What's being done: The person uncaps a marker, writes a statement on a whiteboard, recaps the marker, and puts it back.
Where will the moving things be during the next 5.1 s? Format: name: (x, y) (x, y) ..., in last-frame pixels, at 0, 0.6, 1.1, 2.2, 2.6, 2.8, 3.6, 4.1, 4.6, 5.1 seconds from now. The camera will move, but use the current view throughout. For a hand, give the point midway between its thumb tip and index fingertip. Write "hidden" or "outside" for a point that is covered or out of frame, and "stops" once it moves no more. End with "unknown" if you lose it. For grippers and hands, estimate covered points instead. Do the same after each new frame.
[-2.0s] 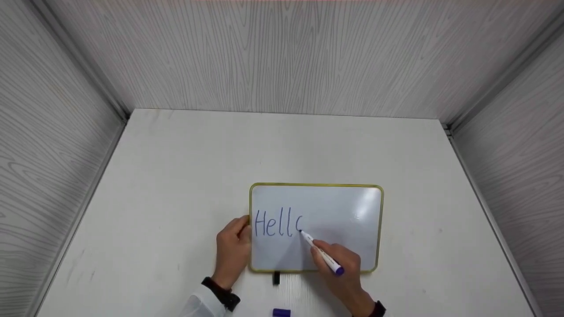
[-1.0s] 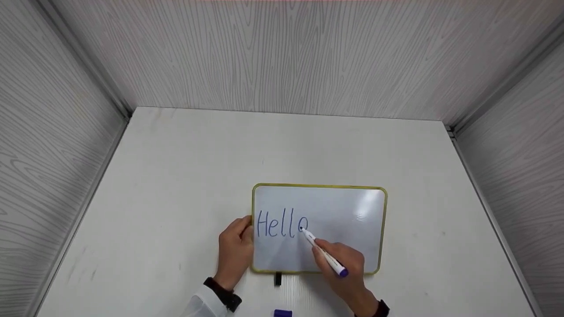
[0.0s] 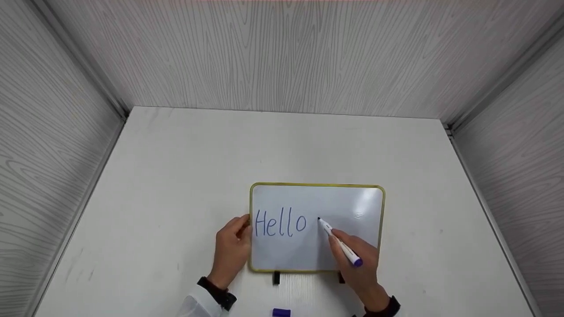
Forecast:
white marker with purple end: (339, 241) (340, 252) (344, 247) (350, 248) (358, 245) (360, 246) (355, 253) (362, 251) (359, 249) (366, 244)
right hand: (329, 232) (329, 242) (333, 237) (338, 237) (346, 232) (349, 234) (343, 241) (350, 239) (347, 236) (355, 232)

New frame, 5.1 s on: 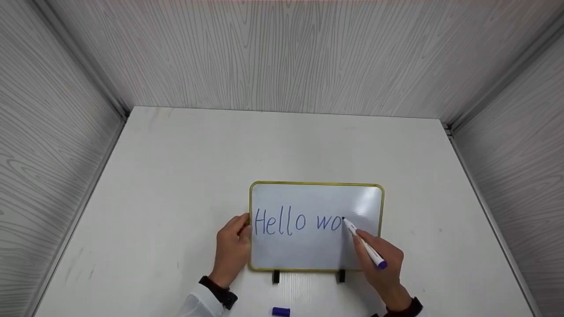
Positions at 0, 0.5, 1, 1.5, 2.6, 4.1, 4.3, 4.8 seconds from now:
white marker with purple end: (365, 243) (366, 254) (366, 251) (368, 246) (377, 238) (384, 255) (383, 253) (379, 251)
right hand: (354, 231) (355, 241) (355, 238) (358, 235) (367, 227) (373, 242) (373, 240) (366, 239)

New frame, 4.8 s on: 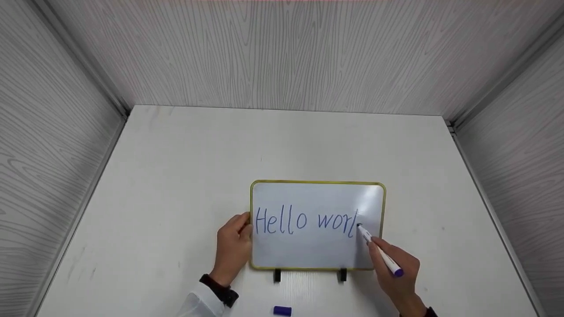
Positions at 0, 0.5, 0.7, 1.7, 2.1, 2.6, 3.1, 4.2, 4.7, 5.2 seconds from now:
white marker with purple end: (381, 250) (381, 257) (385, 251) (388, 247) (387, 254) (388, 257) (401, 253) (395, 242) (395, 249) (394, 254)
right hand: (368, 238) (370, 243) (374, 238) (376, 234) (375, 242) (376, 245) (388, 240) (384, 231) (384, 236) (383, 240)

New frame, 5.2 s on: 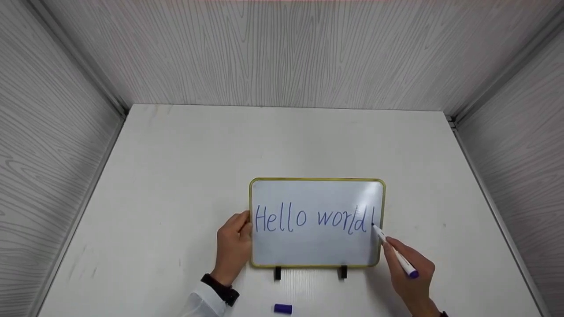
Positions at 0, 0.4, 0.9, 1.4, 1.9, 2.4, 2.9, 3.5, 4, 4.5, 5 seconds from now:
white marker with purple end: (395, 251) (399, 255) (395, 255) (395, 254) (395, 254) (407, 254) (405, 248) (393, 239) (377, 256) (364, 264) (353, 271)
purple marker cap: (283, 308) (283, 308) (283, 308) (283, 308) (283, 308) (283, 308) (283, 308) (283, 308) (283, 308) (287, 295) (291, 281)
left hand: (249, 213) (248, 213) (250, 213) (249, 213) (249, 213) (249, 214) (245, 218) (265, 253) (289, 297) unknown
right hand: (383, 237) (388, 241) (385, 242) (385, 242) (385, 242) (395, 242) (398, 240) (386, 240) (369, 247) (356, 258) (345, 264)

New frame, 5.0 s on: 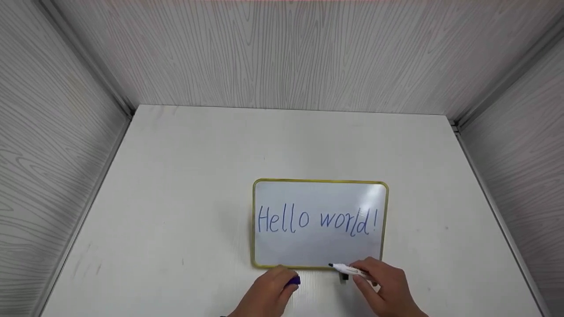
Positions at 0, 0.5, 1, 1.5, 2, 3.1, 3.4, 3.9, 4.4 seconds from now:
white marker with purple end: (355, 272) (343, 278) (338, 283) (336, 285) (335, 287) (329, 290) (322, 293) (316, 298) (316, 298)
purple marker cap: (293, 281) (301, 277) (306, 281) (309, 283) (311, 286) (308, 289) (299, 291) (296, 298) (296, 297)
left hand: (296, 282) (304, 275) (308, 278) (310, 280) (313, 284) (307, 290) (301, 282) (293, 281) (290, 281)
right hand: (347, 266) (334, 271) (328, 276) (326, 278) (323, 283) (316, 287) (312, 292) stops

